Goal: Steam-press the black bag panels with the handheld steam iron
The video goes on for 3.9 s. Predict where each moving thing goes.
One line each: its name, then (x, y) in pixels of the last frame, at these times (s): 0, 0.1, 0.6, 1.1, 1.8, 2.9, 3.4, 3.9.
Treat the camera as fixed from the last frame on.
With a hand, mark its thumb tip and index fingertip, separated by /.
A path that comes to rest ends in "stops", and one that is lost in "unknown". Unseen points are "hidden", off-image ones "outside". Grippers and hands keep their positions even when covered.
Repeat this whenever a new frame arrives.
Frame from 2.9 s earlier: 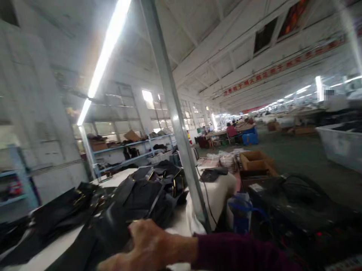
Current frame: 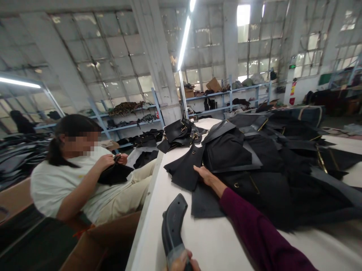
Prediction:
handheld steam iron: hidden hidden (190, 242) (184, 250) (185, 257) (191, 255) (195, 254) (183, 255)
black bag panel: hidden (187, 169) (184, 182) (192, 189) (205, 202) (211, 206) (214, 235) (216, 244)

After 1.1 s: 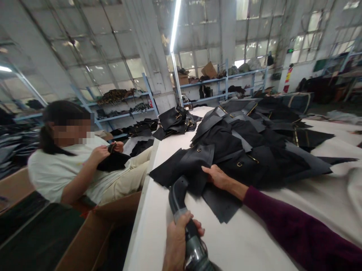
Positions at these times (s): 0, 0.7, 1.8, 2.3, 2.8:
handheld steam iron: (179, 207) (180, 209) (184, 205) (187, 205) (178, 204)
black bag panel: (185, 163) (196, 171) (201, 174) (201, 189) (203, 194)
left hand: (192, 211)/(191, 217) (194, 215)/(199, 228) (200, 219)/(207, 238) (201, 221)/(204, 227) (194, 215)/(197, 223)

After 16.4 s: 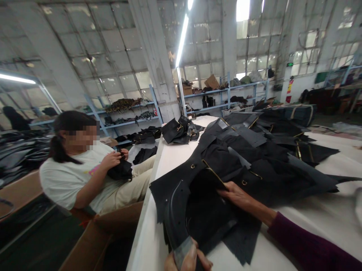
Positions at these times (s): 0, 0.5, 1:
black bag panel: (206, 207) (204, 199) (205, 203)
right hand: (215, 192)/(214, 196) (217, 184)/(216, 190) (215, 190)/(217, 196)

